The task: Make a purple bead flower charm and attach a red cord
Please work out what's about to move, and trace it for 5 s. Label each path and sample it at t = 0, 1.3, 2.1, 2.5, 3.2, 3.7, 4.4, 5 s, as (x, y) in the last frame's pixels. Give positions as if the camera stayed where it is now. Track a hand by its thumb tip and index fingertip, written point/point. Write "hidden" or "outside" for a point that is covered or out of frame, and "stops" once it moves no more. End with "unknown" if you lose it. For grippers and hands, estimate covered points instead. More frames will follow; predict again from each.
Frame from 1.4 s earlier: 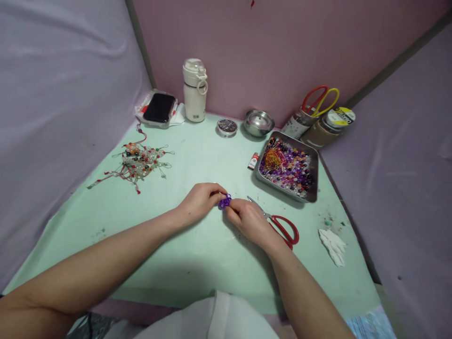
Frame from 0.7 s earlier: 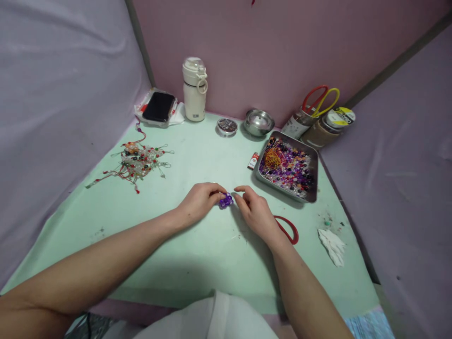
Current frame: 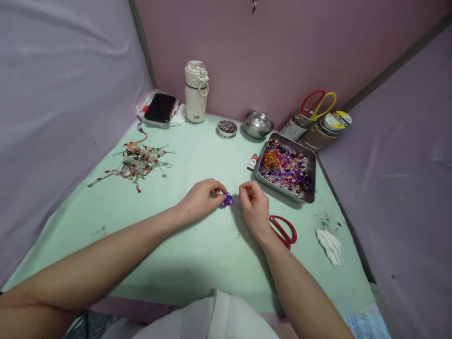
purple bead flower on clear thread: (226, 201) (219, 195) (221, 203) (216, 207) (222, 199) (223, 203) (221, 195) (222, 198)
left hand: (224, 196)/(227, 196) (223, 182)/(220, 184) (224, 193)/(222, 192) (220, 197)/(220, 197) (222, 191)/(223, 192) stops
right hand: (242, 189)/(241, 192) (245, 183)/(246, 186) (230, 200)/(233, 205) (227, 202)/(230, 205) (232, 195)/(229, 196) (233, 195)/(232, 198) (231, 196)/(227, 193) (232, 194)/(230, 196)

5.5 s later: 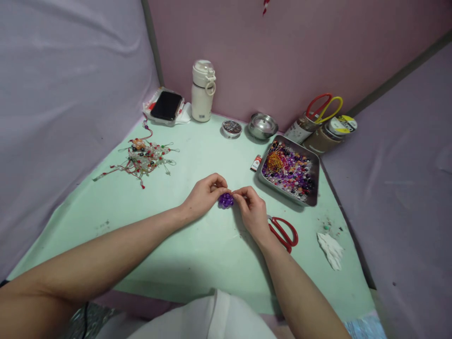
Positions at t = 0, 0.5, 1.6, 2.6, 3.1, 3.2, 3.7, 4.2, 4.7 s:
right hand: (236, 193)/(234, 197) (234, 195)/(235, 199) (245, 190)/(244, 191) (247, 201)/(246, 208) (248, 198)/(246, 204) (247, 198)/(246, 204) (240, 207)/(239, 213) (235, 211)/(233, 219) (234, 210)/(233, 217)

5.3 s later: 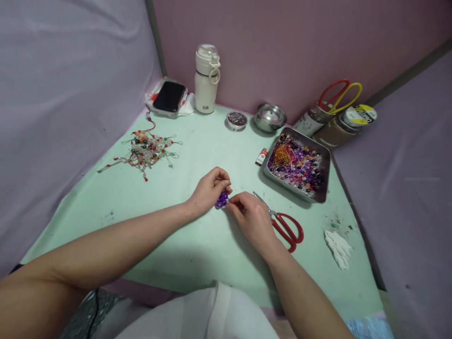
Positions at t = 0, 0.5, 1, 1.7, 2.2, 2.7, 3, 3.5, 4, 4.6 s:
left hand: (229, 182)/(228, 180) (232, 184)/(229, 183) (222, 186)/(226, 183) (220, 192)/(225, 196) (220, 191)/(221, 196) (219, 189)/(219, 192) (219, 183)/(220, 185) (220, 172)/(220, 174) (230, 175)/(228, 177) (227, 168)/(224, 168)
right hand: (231, 204)/(230, 207) (227, 204)/(230, 198) (226, 204)/(230, 198) (226, 204)/(229, 199) (225, 204)/(229, 200) (225, 202)/(228, 197) (228, 196)/(224, 195) (225, 199)/(223, 197) (227, 195)/(226, 199) (232, 191)/(232, 195)

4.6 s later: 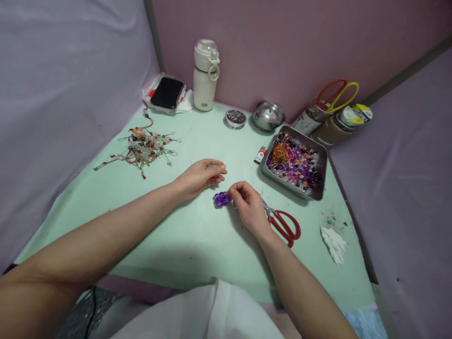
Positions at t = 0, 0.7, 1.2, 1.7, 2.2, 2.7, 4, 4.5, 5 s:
left hand: (226, 166)/(223, 166) (231, 190)/(232, 187) (233, 184)/(230, 185) (231, 183)/(229, 184) (233, 187)/(231, 183) (235, 192)/(235, 196) (231, 186)/(232, 186) (231, 183)/(232, 185) (227, 179)/(231, 176)
right hand: (231, 189)/(231, 193) (232, 188)/(233, 192) (243, 182)/(242, 186) (242, 182)/(243, 187) (241, 185)/(240, 188) (240, 187)/(237, 189) (237, 186)/(231, 183) (234, 187)/(233, 189) (243, 186)/(243, 191)

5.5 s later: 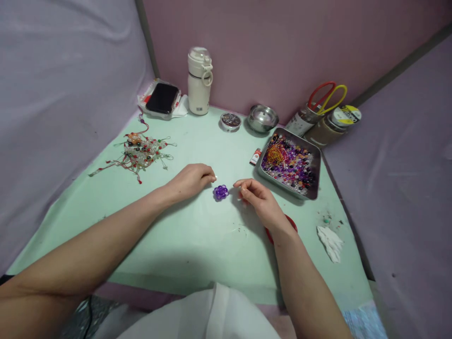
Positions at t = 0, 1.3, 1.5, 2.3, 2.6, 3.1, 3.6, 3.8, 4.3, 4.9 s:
purple bead flower on clear thread: (220, 192) (225, 197) (225, 197) (228, 198) (228, 198) (225, 194) (227, 197) (226, 197) stops
left hand: (214, 179)/(215, 183) (231, 185)/(227, 192) (231, 190)/(230, 195) (233, 192)/(233, 196) (233, 192)/(233, 196) (230, 190)/(231, 189) (226, 193)/(228, 196) (222, 190)/(225, 194) (217, 188)/(221, 189) (225, 187)/(225, 192)
right hand: (242, 188)/(243, 194) (237, 187)/(239, 192) (239, 187)/(240, 192) (246, 187)/(238, 182) (236, 191)/(234, 193) (233, 196)/(232, 200) (234, 193)/(225, 186) (232, 193)/(226, 190) (231, 195)/(226, 190) (234, 187)/(228, 187)

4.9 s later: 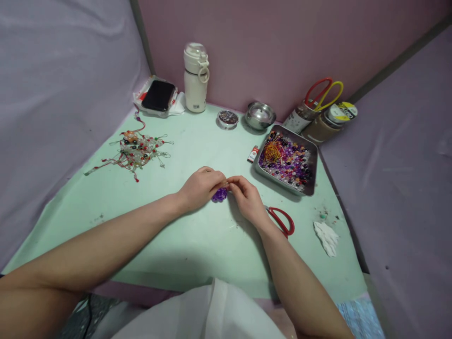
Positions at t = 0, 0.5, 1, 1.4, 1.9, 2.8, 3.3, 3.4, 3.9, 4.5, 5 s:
purple bead flower on clear thread: (220, 194) (221, 194) (222, 190) (224, 183) (224, 193) (224, 192) (225, 196) (225, 196) (224, 192) (227, 192) (220, 195)
left hand: (222, 184)/(222, 189) (225, 185)/(225, 192) (220, 178)/(223, 180) (213, 177)/(215, 180) (226, 182)/(226, 188) (228, 178)/(229, 186) (230, 190)/(230, 193) (230, 190)/(230, 191) (229, 185)/(227, 185) (228, 189)/(225, 187) (223, 185)/(224, 186)
right hand: (231, 184)/(225, 184) (226, 187)/(226, 187) (236, 183)/(235, 188) (241, 181)/(243, 186) (239, 181)/(242, 184) (241, 182)/(242, 186) (242, 183)/(239, 183) (244, 182)/(239, 179) (231, 189)/(231, 194) (234, 187)/(225, 180) (231, 187)/(225, 184)

